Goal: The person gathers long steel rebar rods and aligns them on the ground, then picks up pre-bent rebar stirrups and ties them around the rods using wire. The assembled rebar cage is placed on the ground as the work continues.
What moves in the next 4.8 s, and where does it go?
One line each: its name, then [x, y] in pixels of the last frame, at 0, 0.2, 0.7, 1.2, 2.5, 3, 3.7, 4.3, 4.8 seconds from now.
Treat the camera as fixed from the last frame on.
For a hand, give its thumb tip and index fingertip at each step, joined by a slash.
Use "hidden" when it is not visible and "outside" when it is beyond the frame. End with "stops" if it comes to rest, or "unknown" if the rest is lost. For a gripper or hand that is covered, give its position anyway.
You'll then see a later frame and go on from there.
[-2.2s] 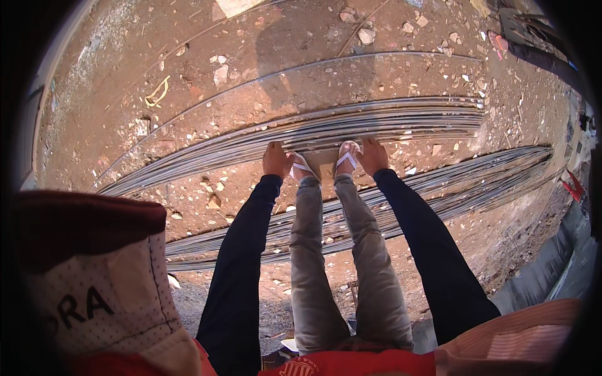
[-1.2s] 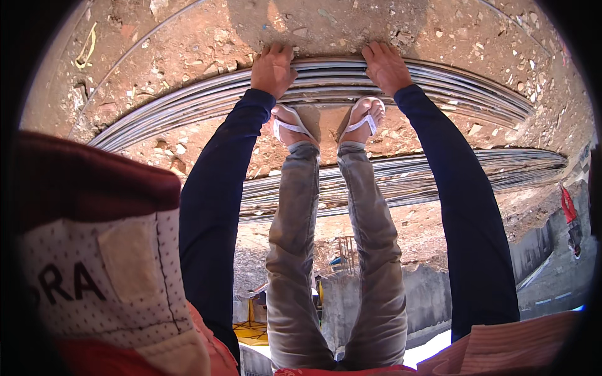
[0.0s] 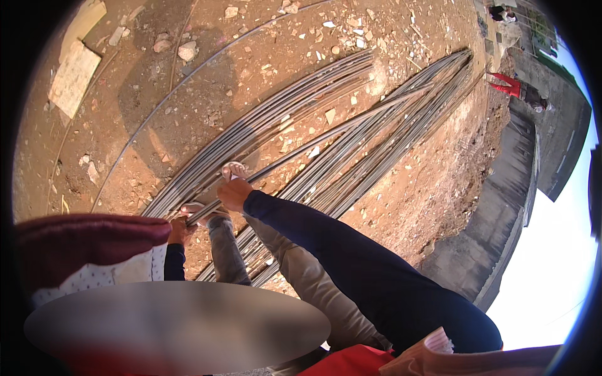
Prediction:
bunch of long steel rebar rods: [246, 181] [264, 214] [236, 335] [195, 357] [333, 150] [399, 62] [456, 58] [480, 56] [493, 54]
left hand: [194, 228]/[188, 226] [203, 263]/[195, 262] [230, 331]/[209, 323] [182, 349]/[172, 344] [250, 246]/[231, 247] [348, 122]/[325, 125] [452, 73]/[444, 69] [479, 65]/[475, 62] [492, 61]/[490, 58]
right hand: [226, 202]/[229, 196] [239, 241]/[241, 240] [300, 335]/[305, 321] [328, 347]/[342, 338] [379, 243]/[376, 240] [341, 258]/[336, 257] [476, 162]/[472, 162] [450, 155]/[450, 155] [487, 125]/[485, 125]

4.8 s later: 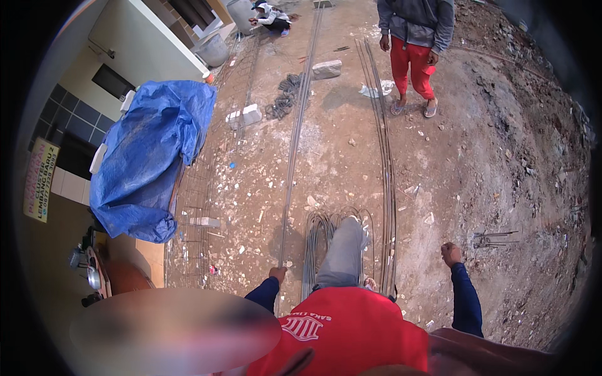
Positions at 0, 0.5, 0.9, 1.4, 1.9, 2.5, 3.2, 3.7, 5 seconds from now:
bunch of long steel rebar rods: [283, 235] [314, 171] [325, 118] [337, 73] [340, 38] [335, 16] [325, 22] [327, 23] [333, 24]
left hand: [288, 270]/[284, 275] [313, 186]/[308, 192] [329, 112]/[325, 120] [339, 62]/[338, 69] [340, 34]/[338, 39] [335, 8]/[334, 11] [323, 20]/[327, 26] [321, 24]/[322, 25] [328, 29]/[328, 28]
right hand: [442, 249]/[442, 251] [416, 206]/[417, 210] [420, 157]/[418, 161] [365, 37]/[367, 43] [333, 17]/[334, 22] outside outside outside outside

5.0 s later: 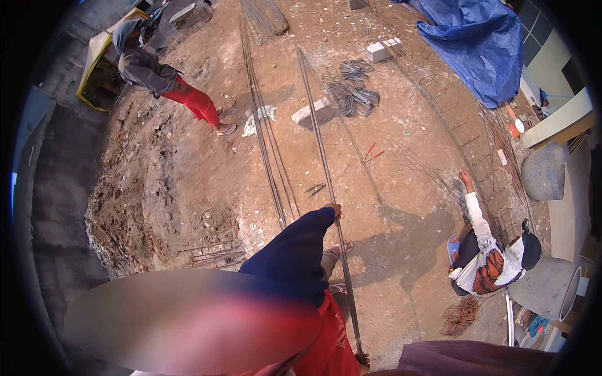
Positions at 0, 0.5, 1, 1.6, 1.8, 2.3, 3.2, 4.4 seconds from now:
bunch of long steel rebar rods: [342, 249] [345, 272] [349, 287] [339, 319] [330, 284] [342, 285] [376, 251] [376, 251]
left hand: [338, 205]/[340, 211] [347, 234]/[348, 238] [361, 255]/[359, 258] [348, 247]/[349, 250] [349, 242]/[350, 246] [353, 238]/[353, 243] [361, 307]/[360, 306] outside
right hand: [382, 340]/[378, 339] [380, 361]/[378, 361] [390, 371]/[388, 371] [378, 356]/[378, 356] [382, 353]/[380, 352] [383, 340]/[380, 338] [369, 343]/[368, 342] [388, 321]/[386, 321]

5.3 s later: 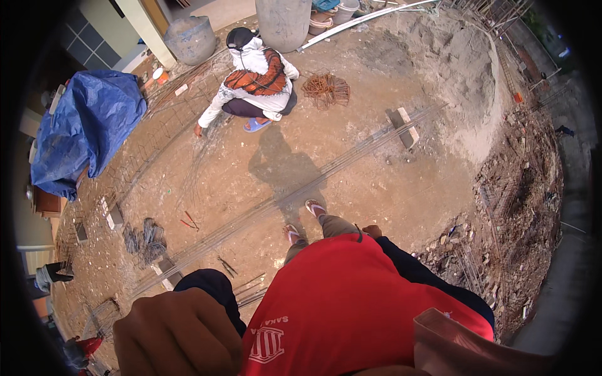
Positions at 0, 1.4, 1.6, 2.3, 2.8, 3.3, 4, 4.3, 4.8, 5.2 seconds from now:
bunch of long steel rebar rods: [282, 196] [282, 196] [282, 196] [282, 196] [282, 196] [402, 129] [402, 129] stops
small white chalk piece: hidden [399, 170] [396, 156] [408, 122] hidden hidden [380, 134] [382, 133] [389, 132] [390, 132]
left hand: outside [400, 171]/[398, 177] [397, 152]/[397, 157] [406, 118]/[407, 121] [382, 133]/[377, 136] [381, 137]/[378, 145] [383, 133]/[379, 141] [385, 131]/[382, 139] [392, 130]/[386, 135] [393, 129]/[387, 135]
right hand: [361, 235]/[363, 232] [420, 228]/[415, 229] [439, 201]/[434, 202] [453, 138]/[450, 140] [437, 114]/[435, 119] [437, 110]/[436, 115] [432, 113]/[430, 117] stops

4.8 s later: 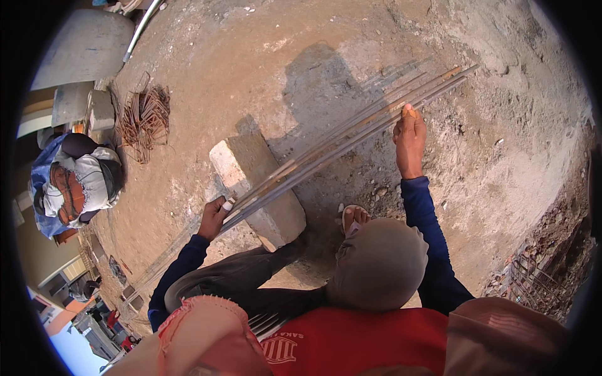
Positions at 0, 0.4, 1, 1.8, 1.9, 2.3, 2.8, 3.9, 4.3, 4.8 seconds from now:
bunch of long steel rebar rods: [237, 211] [241, 208] [243, 206] [244, 206] [244, 205] [246, 205] [245, 205] [252, 202] [248, 204] [197, 241]
small white chalk piece: [228, 205] [228, 205] [228, 208] [233, 208] [233, 208] [232, 210] [231, 207] [240, 201] [243, 205] [222, 200]
left hand: [229, 202]/[223, 213] [230, 201]/[228, 209] [233, 205]/[230, 214] [237, 207]/[229, 215] [238, 207]/[229, 214] [233, 211]/[233, 210] [235, 205]/[221, 212] [244, 200]/[229, 208] [249, 203]/[231, 211] [223, 201]/[217, 205]
right hand: [407, 107]/[402, 125] [406, 114]/[400, 130] [471, 83]/[457, 83] [468, 67]/[462, 74] [460, 71]/[455, 80] [445, 78]/[443, 92] [461, 65]/[457, 70] [455, 68]/[456, 76] [461, 66]/[471, 79] [424, 68]/[418, 71]

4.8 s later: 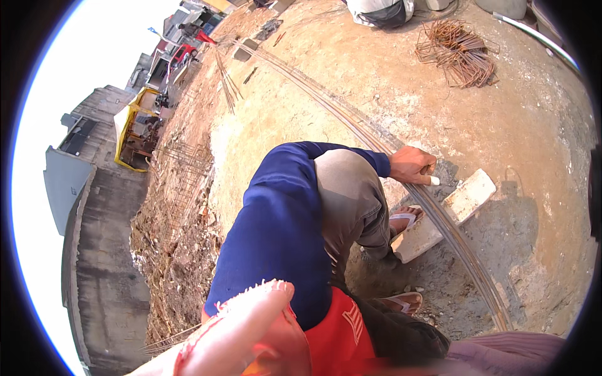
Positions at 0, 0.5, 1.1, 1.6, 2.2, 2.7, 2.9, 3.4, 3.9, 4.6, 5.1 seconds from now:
bunch of long steel rebar rods: [376, 144] [373, 139] [388, 159] [379, 159] [413, 185] [357, 135] [357, 135] [351, 127] [340, 123] [351, 134] [339, 122]
small white chalk piece: [434, 180] [419, 187] [353, 128] [347, 136] hidden hidden hidden hidden hidden [380, 93] [476, 70]
left hand: [435, 184]/[425, 172] [419, 190]/[402, 180] [354, 127]/[364, 133] [346, 136]/[351, 140] [339, 117]/[327, 126] [363, 121]/[368, 122] [362, 120]/[368, 120] [360, 116]/[365, 117] [348, 113]/[352, 115] [382, 97]/[380, 90] [474, 69]/[465, 77]
right hand: [521, 344]/[519, 337] [527, 328]/[522, 318] [510, 353]/[509, 348] [498, 364]/[499, 359] [500, 372]/outside [505, 339]/[514, 331] [505, 334]/[513, 328] [507, 325]/[513, 323] [510, 320]/[514, 321] [503, 318]/[512, 318] [511, 319]/[515, 318]

